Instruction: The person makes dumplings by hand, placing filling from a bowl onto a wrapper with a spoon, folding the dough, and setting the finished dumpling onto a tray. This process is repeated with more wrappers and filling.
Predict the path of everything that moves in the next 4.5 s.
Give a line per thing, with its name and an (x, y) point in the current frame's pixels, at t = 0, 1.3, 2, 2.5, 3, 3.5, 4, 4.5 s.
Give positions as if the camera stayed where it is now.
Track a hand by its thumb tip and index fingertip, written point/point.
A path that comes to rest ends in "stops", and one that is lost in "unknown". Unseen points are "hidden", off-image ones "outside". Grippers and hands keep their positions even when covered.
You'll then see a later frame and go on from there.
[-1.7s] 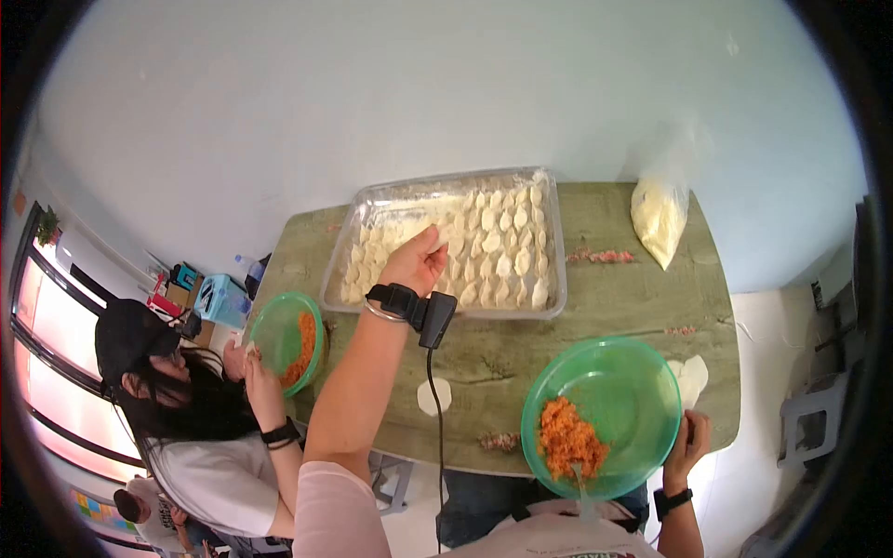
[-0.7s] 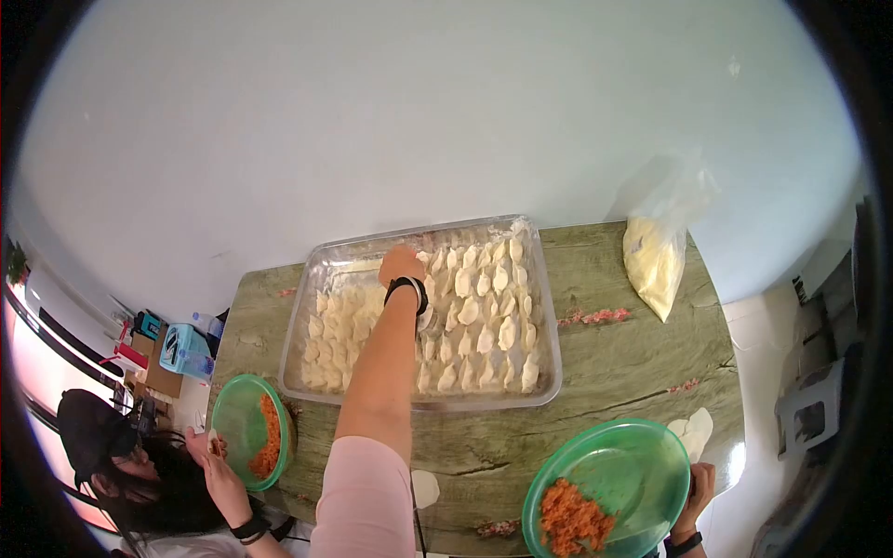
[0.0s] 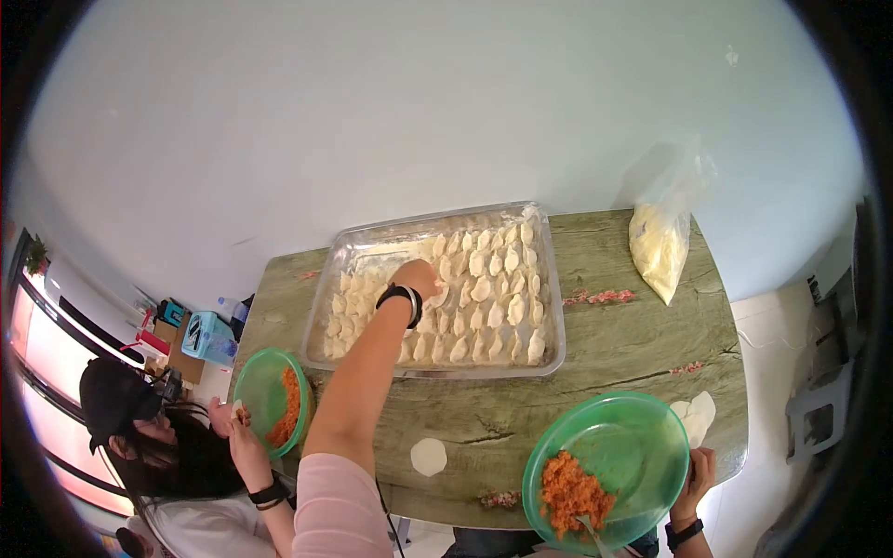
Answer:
round dumpling wrapper: (699, 417) (699, 417) (699, 417) (699, 417) (699, 417) (691, 428) (692, 445) (696, 455)
left hand: (440, 288)/(429, 282) (418, 289)/(417, 293) (439, 293)/(434, 287) (546, 369)/(546, 347) (529, 551)/(529, 533) outside/(543, 553) outside/(538, 552) outside/(548, 550)
right hand: (689, 461)/(689, 458) (690, 460)/(688, 459) (689, 461)/(688, 458) (688, 463)/(710, 442) (675, 449)/(696, 414) (686, 440)/(699, 417) (680, 469)/(697, 442) (676, 481)/(708, 441)

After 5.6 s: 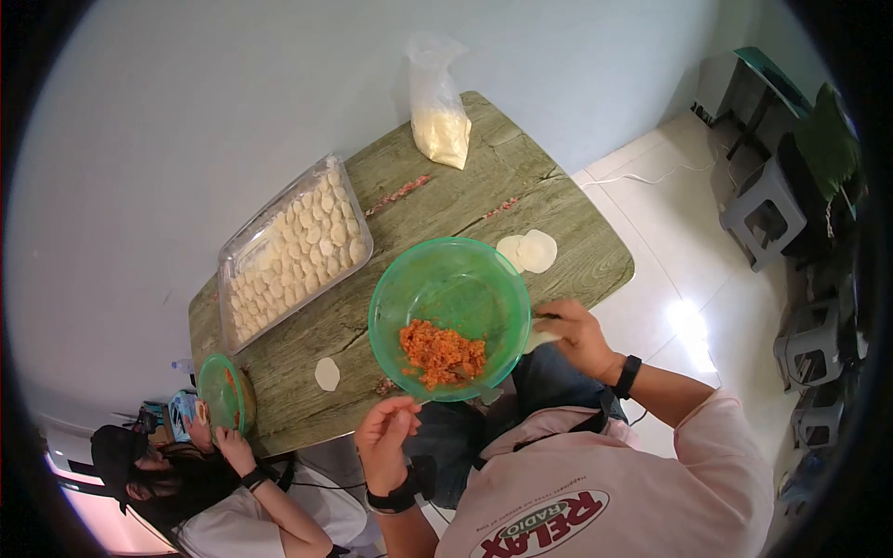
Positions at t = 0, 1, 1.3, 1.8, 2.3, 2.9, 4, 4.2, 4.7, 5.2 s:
round dumpling wrapper: (541, 335) (431, 366) (402, 391) (403, 395) (408, 395) (410, 395) (433, 372) (428, 374) (433, 376) (438, 380)
metal spoon: (477, 386) (477, 386) (477, 386) (466, 350) (492, 325) (494, 346) (469, 368) stops
left hand: (403, 411)/(406, 400) (419, 372)/(436, 345) (391, 393)/(398, 374) (387, 400)/(396, 381) (393, 398)/(402, 380) (395, 397)/(405, 380) (396, 375)/(425, 346) (394, 377)/(422, 349) (402, 382)/(430, 354) (408, 384)/(435, 358)
right hand: (549, 334)/(540, 322) (449, 368)/(434, 342) (510, 366)/(479, 365) (478, 364)/(471, 353) (500, 322)/(499, 319) (507, 335)/(507, 334) (511, 390)/(491, 380) stops

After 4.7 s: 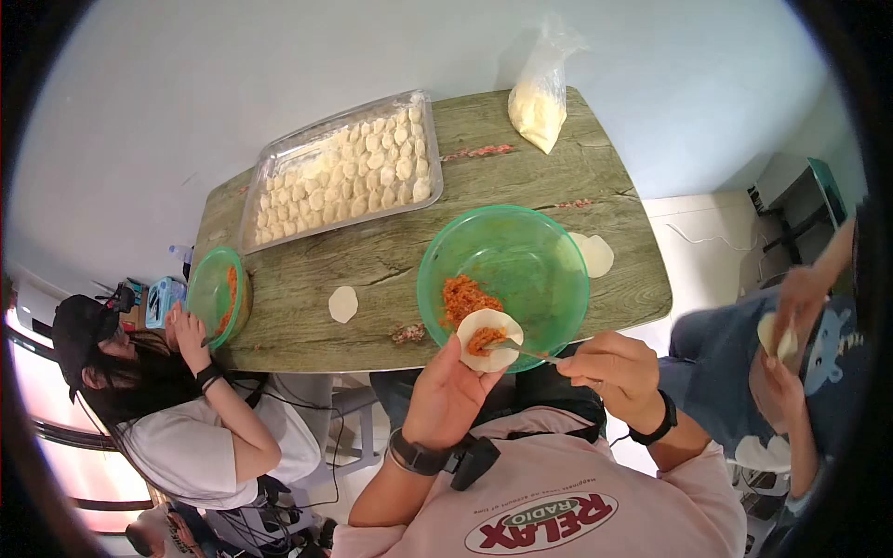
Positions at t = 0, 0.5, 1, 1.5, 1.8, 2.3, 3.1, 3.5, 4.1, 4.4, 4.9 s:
round dumpling wrapper: (490, 340) (492, 345) (477, 354) (468, 356) (465, 356) (456, 359) stops
metal spoon: (529, 353) (533, 351) (550, 318) (536, 316) (536, 333) (543, 331) (541, 333) (535, 332) (540, 327) (542, 332) (548, 330)
left hand: (454, 336)/(485, 317) (460, 340)/(489, 323) (447, 349)/(473, 331) (434, 352)/(465, 336) (432, 352)/(460, 337) (423, 353)/(450, 338) stops
right hand: (569, 382)/(564, 365) (571, 377)/(566, 362) (592, 325)/(583, 321) (555, 322)/(552, 314) (557, 329)/(555, 324) (567, 314)/(561, 321) (565, 324)/(559, 324) (560, 321)/(554, 324) (571, 311)/(562, 319) (575, 317)/(567, 324) (584, 308)/(576, 318)

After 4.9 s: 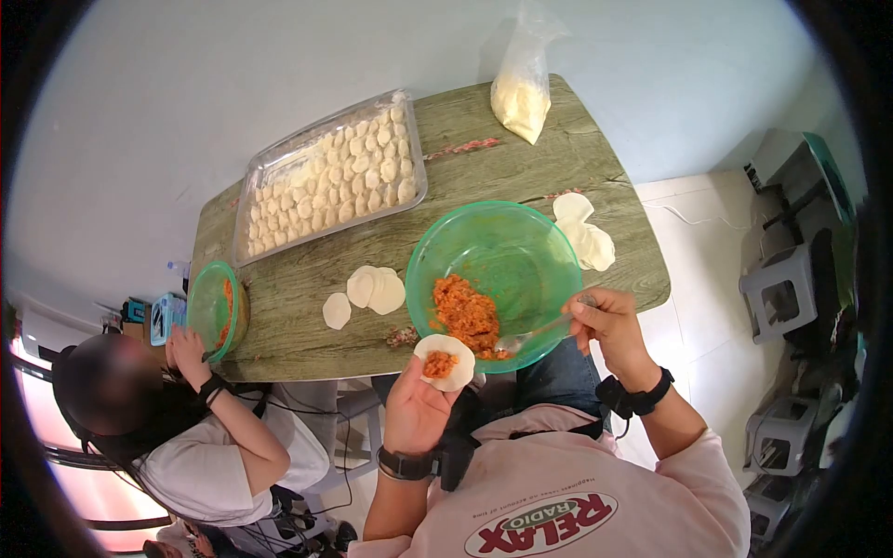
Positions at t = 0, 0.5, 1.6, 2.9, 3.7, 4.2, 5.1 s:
round dumpling wrapper: (442, 361) (454, 358) (435, 363) (453, 367) (481, 374) stops
metal spoon: (537, 329) (535, 324) (502, 339) (475, 351) stops
left hand: (410, 358)/(435, 341) (423, 358)/(451, 340) (405, 365)/(430, 343) (460, 390)/(448, 342) (475, 386)/(477, 352) (489, 397)/(489, 360) (486, 395)/(483, 360)
right hand: (575, 303)/(568, 313) (592, 299)/(579, 305) (545, 355)/(540, 342) (499, 375)/(490, 347) (515, 376)/(504, 361) (516, 376)/(518, 372) (518, 374)/(516, 369)

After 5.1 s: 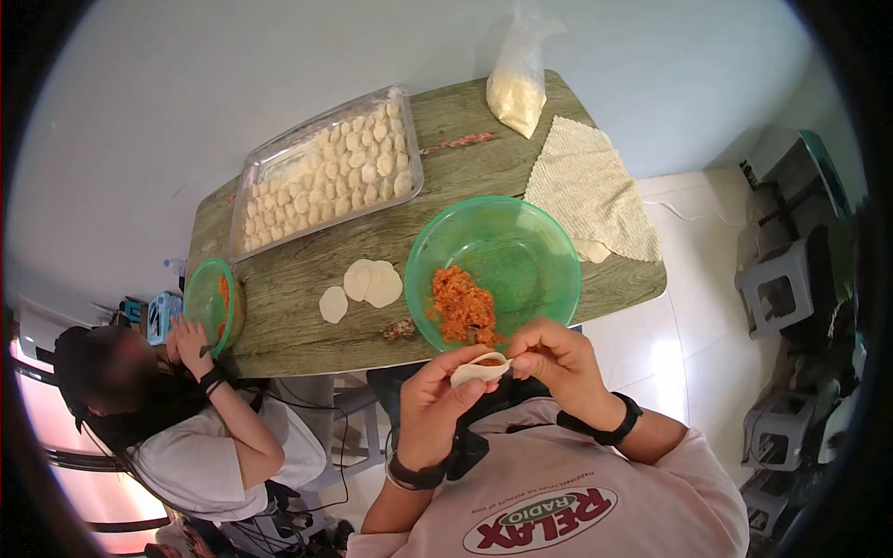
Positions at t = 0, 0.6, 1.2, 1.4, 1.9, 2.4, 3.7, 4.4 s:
round dumpling wrapper: (481, 368) (485, 373) (486, 373) (485, 373) (499, 362) (501, 371) stops
left hand: (484, 382)/(481, 349) (492, 387)/(488, 349) (495, 387)/(488, 345) (495, 388)/(483, 346) (481, 381)/(469, 349) (472, 375)/(464, 366) stops
right hand: (516, 361)/(514, 357) (510, 370)/(516, 362) (511, 370)/(515, 359) (510, 368)/(517, 359) (515, 373)/(502, 344) (510, 384)/(498, 354) (500, 391)/(491, 359) (499, 392)/(489, 355)

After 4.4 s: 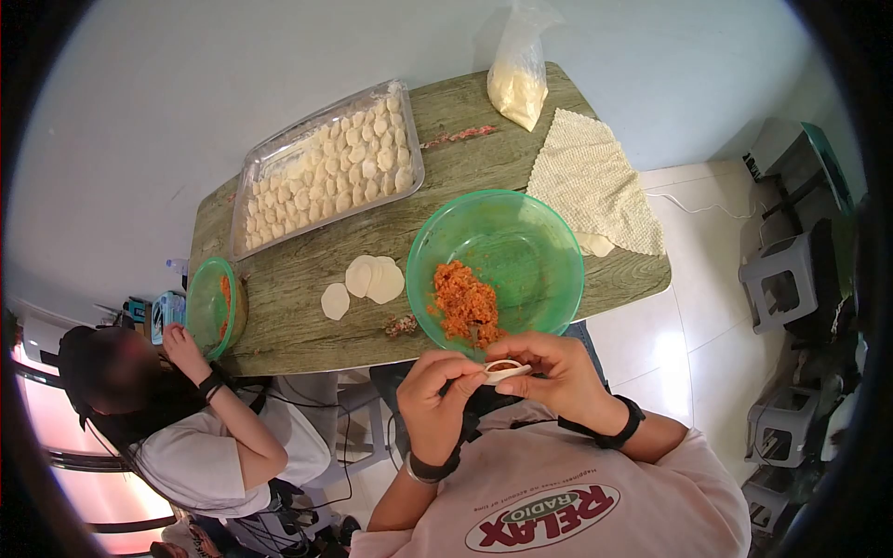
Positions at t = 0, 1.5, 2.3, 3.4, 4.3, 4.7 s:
round dumpling wrapper: (505, 371) (507, 376) (507, 376) (488, 365) (468, 361) (481, 360)
left hand: (480, 372)/(473, 365) (491, 372)/(483, 368) (495, 373)/(488, 367) (494, 380)/(485, 346) (466, 373)/(461, 344) (463, 374)/(461, 347)
right hand: (501, 389)/(491, 352) (496, 393)/(486, 346) (495, 392)/(485, 344) (512, 352)/(503, 345) (503, 357)/(496, 351) (504, 367)/(490, 341)

